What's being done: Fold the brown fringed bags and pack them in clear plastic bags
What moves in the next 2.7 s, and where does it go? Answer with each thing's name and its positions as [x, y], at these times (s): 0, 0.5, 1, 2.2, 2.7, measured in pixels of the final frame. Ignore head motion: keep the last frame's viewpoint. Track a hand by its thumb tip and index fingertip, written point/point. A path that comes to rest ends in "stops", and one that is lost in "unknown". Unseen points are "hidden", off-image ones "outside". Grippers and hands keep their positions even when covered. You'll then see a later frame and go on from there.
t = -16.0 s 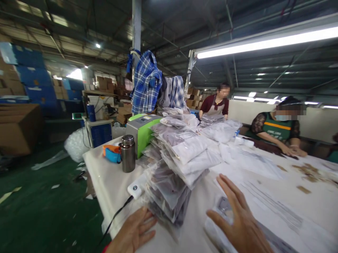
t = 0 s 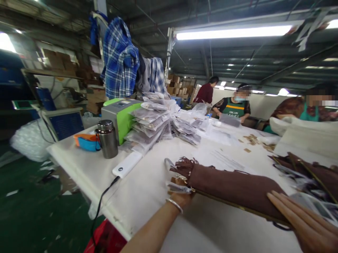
brown fringed bag: [220, 214] [213, 217] [219, 215] [215, 212] [220, 214]

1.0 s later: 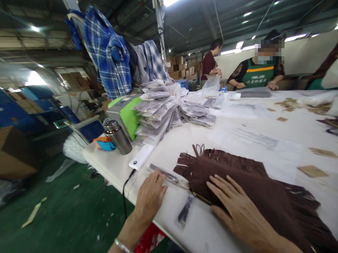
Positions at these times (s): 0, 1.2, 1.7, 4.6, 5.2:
brown fringed bag: [243, 197] [238, 194] [244, 196] [240, 182] [248, 188]
left hand: [161, 186]/[165, 180] [162, 166]/[162, 169] [177, 188]/[187, 182] [212, 196]/[223, 199] [167, 178]/[173, 171]
right hand: [211, 205]/[204, 185] [177, 200]/[174, 200] [219, 219]/[219, 228] outside [217, 203]/[215, 179]

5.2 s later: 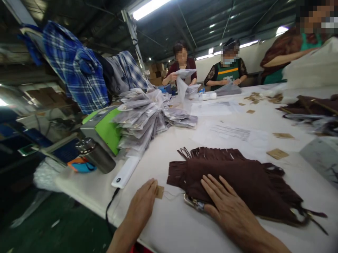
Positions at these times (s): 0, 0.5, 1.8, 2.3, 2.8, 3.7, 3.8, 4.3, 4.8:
brown fringed bag: [230, 184] [235, 185] [231, 187] [229, 186] [232, 185] [232, 184] [235, 182] [240, 184] [233, 187]
left hand: [154, 191]/[160, 181] [167, 184]/[166, 188] [175, 177]/[176, 180] [178, 166]/[171, 161] [188, 162]/[185, 167] [196, 174]/[188, 162] [201, 174]/[191, 161] [217, 178]/[206, 164] [244, 206]/[227, 170]
right hand: [205, 206]/[200, 182] [203, 205]/[199, 181] [204, 207]/[201, 183] [205, 208]/[201, 183] [203, 206]/[199, 182] [203, 203]/[201, 182] [203, 199]/[201, 181] [225, 189]/[222, 197] [204, 162]/[200, 154]

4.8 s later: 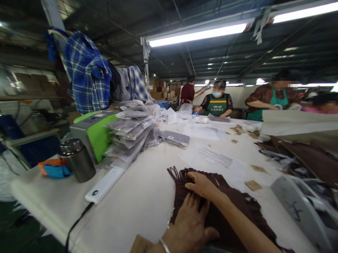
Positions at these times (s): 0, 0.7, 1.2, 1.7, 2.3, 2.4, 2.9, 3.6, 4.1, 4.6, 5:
brown fringed bag: [214, 214] [213, 213] [217, 212] [213, 208] [209, 207] [210, 207] [216, 215] [207, 212] [212, 218] [211, 219] [208, 217]
left hand: [222, 237]/[210, 195] [219, 239]/[209, 198] [192, 199]/[188, 182] [202, 205]/[196, 186] [234, 239]/[240, 229] [233, 237]/[238, 228] [228, 242]/[236, 242] [213, 228]/[222, 204] [193, 205]/[195, 186] [197, 217]/[191, 191] [198, 219]/[191, 192]
right hand: [189, 184]/[187, 176] [188, 181]/[188, 183] [194, 185]/[193, 188] [214, 206]/[208, 190] outside outside [273, 211]/[249, 208] [204, 221]/[209, 199] [236, 227]/[238, 206] [239, 207]/[237, 189] [225, 202]/[221, 195]

